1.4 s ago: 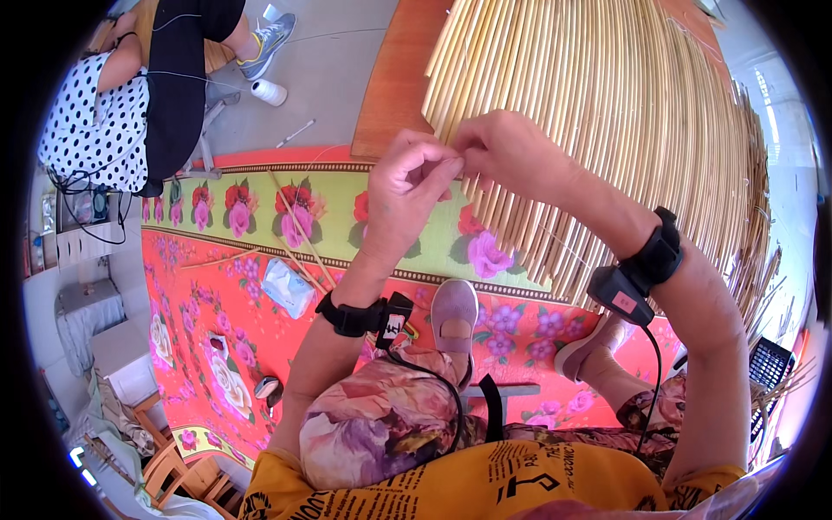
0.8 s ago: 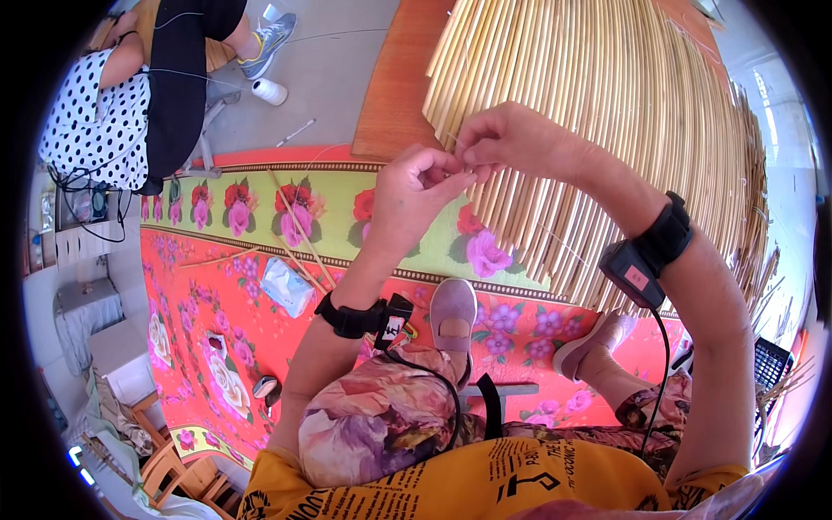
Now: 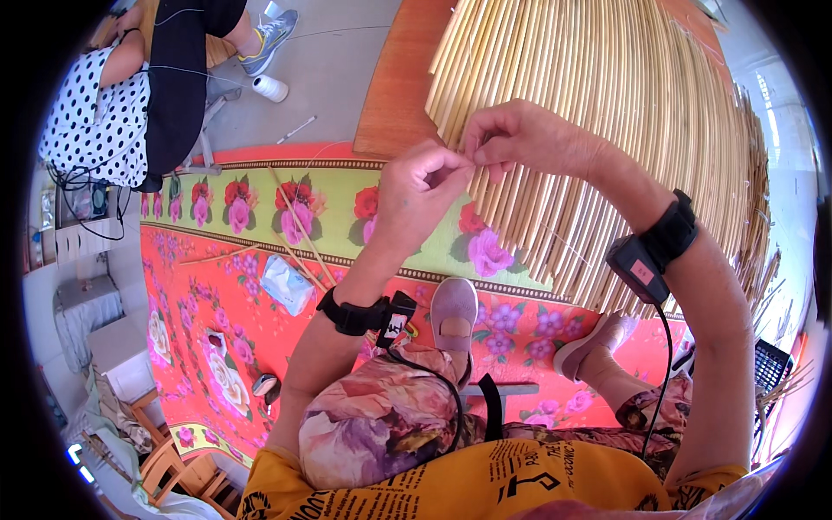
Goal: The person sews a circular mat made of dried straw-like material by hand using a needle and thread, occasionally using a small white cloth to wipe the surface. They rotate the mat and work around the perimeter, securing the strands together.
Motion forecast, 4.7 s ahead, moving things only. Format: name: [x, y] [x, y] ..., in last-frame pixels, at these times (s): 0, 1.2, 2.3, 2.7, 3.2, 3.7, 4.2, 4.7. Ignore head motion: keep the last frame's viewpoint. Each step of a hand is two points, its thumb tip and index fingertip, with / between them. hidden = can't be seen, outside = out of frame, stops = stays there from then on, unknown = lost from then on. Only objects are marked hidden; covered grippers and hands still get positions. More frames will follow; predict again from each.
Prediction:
thin white thread: [473, 162] [462, 148] [474, 163] [483, 168] [476, 169] [477, 178] [479, 170] [465, 156]
left hand: [466, 170]/[464, 170] [460, 158]/[462, 153] [450, 151]/[455, 159] [447, 167]/[445, 176] [443, 151]/[448, 161] [442, 153]/[445, 162] [476, 175]/[478, 175] [457, 149]/[459, 145]
right hand: [483, 156]/[475, 160] [476, 151]/[472, 143] [490, 164]/[498, 155] [511, 169]/[517, 163] [492, 171]/[494, 173] [496, 177]/[499, 176] [486, 162]/[488, 155] [478, 160]/[477, 159]

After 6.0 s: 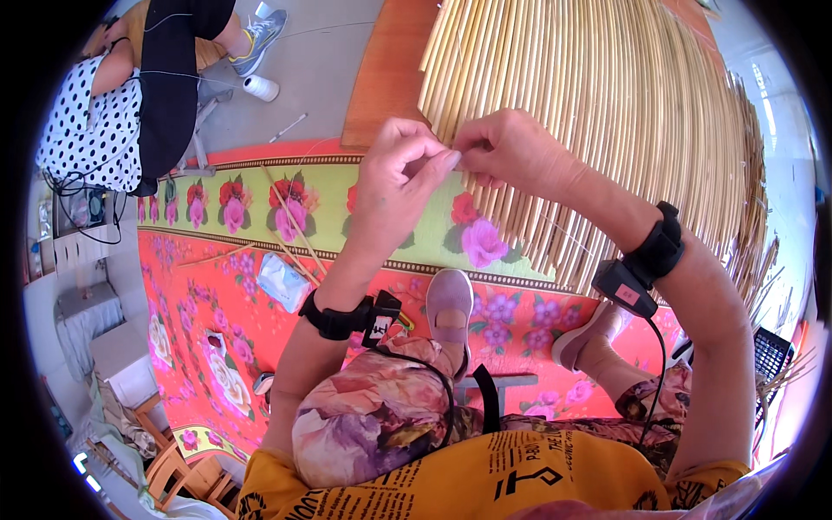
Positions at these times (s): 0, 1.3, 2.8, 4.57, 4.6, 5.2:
left hand: [453, 158]/[443, 160] [463, 165]/[465, 157] [455, 151]/[459, 150] [454, 151]/[454, 148] [455, 149]/[456, 146] [458, 178]/[456, 177]
right hand: [467, 159]/[465, 161] [480, 162]/[472, 158] [478, 158]/[479, 149] [468, 163]/[465, 168] stops

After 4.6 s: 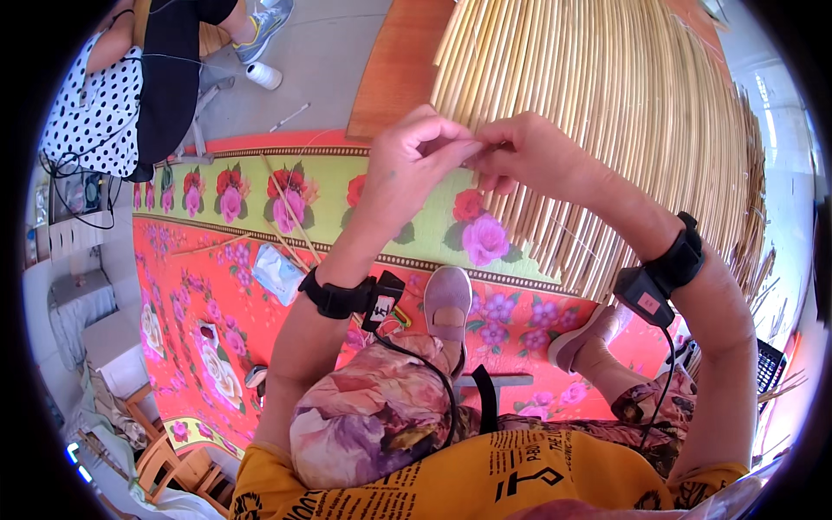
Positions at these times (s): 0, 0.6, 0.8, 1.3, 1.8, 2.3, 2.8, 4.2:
round straw mat: [607, 110] [607, 110] [607, 110] [607, 110] [607, 110] [607, 110] [607, 110] [632, 136]
thin white thread: [481, 146] [474, 160] [476, 158] [481, 163] [482, 152] [479, 151] [476, 166] hidden
left hand: [468, 145]/[469, 141] [469, 174]/[467, 173] [464, 166]/[466, 169] [475, 162]/[477, 157] [477, 153]/[479, 143] [470, 148]/[473, 146] [448, 149]/[447, 157] [478, 159]/[485, 166]
right hand: [480, 159]/[477, 165] [484, 155]/[476, 161] [490, 161]/[479, 162] [497, 152]/[488, 147] [493, 152]/[493, 143] [495, 154]/[495, 143] [512, 177]/[512, 170] [564, 459]/[567, 453]

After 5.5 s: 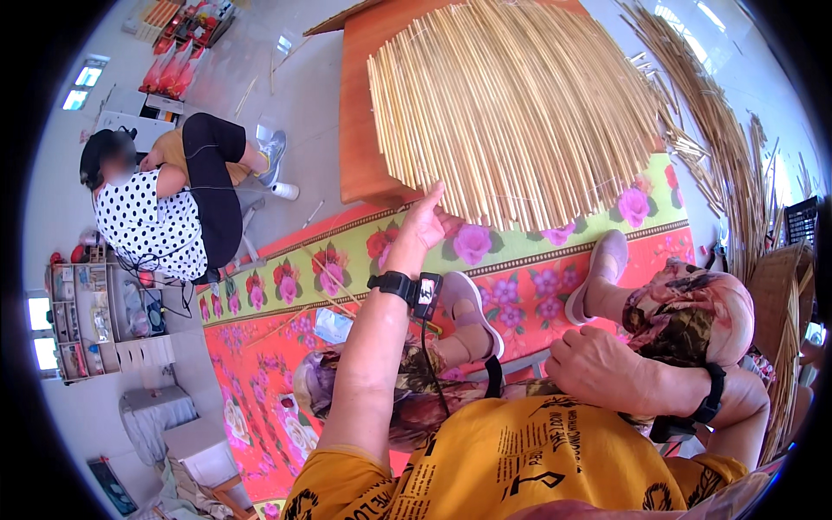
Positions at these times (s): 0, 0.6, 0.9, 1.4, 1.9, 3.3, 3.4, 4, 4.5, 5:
round straw mat: [511, 110] [516, 109] [513, 108] [502, 101] [500, 104] [505, 104] [503, 105] [512, 109] [491, 120] [427, 89]
left hand: [440, 182]/[445, 186] [484, 197]/[481, 197] [478, 198]/[478, 197] [484, 200]/[487, 201] [485, 205]/[485, 203] [438, 173]/[451, 169] [436, 174]/[449, 170] [476, 188]/[479, 183] [466, 210]/[470, 200] [411, 239]/[405, 210]
right hand: [571, 374]/[573, 368] [567, 377]/[570, 370] [570, 358]/[562, 342] [493, 218]/[476, 178] [468, 199]/[442, 175] [493, 234]/[485, 184] [489, 236]/[483, 186] [576, 232]/[568, 240] [605, 208]/[601, 207] [583, 206]/[577, 213]

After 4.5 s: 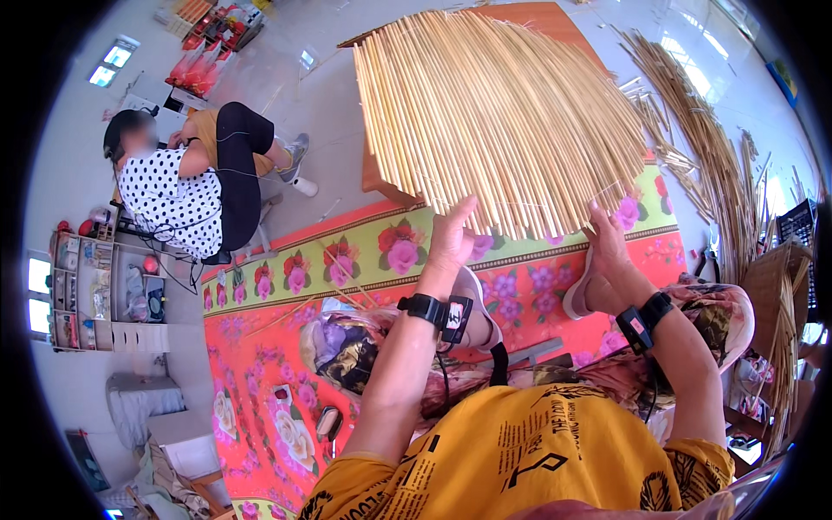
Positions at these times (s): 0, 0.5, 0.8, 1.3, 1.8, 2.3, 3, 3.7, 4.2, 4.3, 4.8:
round straw mat: [494, 120] [443, 84] [380, 70] [545, 93] [546, 145] [545, 147] [544, 158] stops
left hand: [471, 197]/[475, 190] [424, 205]/[421, 184] [386, 221]/[355, 187] [466, 198]/[464, 167] [528, 228]/[530, 204] [485, 197]/[475, 188] [512, 239]/[535, 225] [503, 237]/[525, 219] [292, 265]/[279, 245] [299, 301]/[289, 287] [373, 344]/[373, 342]
right hand: [595, 202]/[592, 204] [571, 192]/[567, 200] [525, 184]/[511, 187] [513, 142]/[478, 146] [548, 269]/[541, 253] [588, 234]/[581, 234] [584, 236]/[578, 235] [581, 235]/[574, 235] [552, 274]/[547, 274] [557, 272]/[551, 272] [569, 272]/[562, 273]

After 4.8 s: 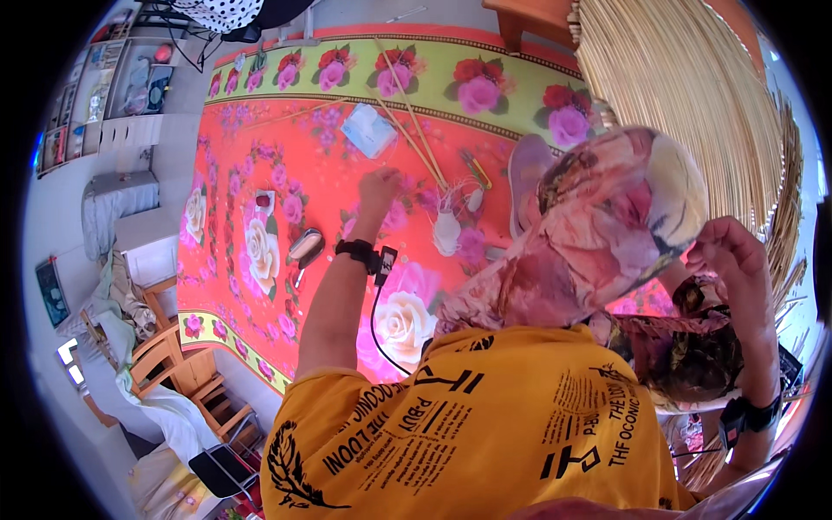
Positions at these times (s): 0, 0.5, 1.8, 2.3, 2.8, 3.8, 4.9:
round straw mat: [689, 123] [689, 123] [689, 123] [689, 123] [688, 116] stops
white tissue: hidden hidden [687, 320] [747, 450] [747, 423] hidden [667, 213]
left hand: [396, 174]/[396, 171] [381, 133]/[363, 137] [699, 231]/[716, 212] [651, 205]/[644, 205] [647, 147]/[637, 150] [653, 156]/[647, 151] [647, 158]/[642, 155]
right hand: [708, 247]/[699, 241] [694, 214]/[688, 208] [710, 294]/[716, 279] [752, 455]/[748, 442] [760, 447]/[748, 442] [672, 187]/[674, 170] [671, 205]/[670, 180]

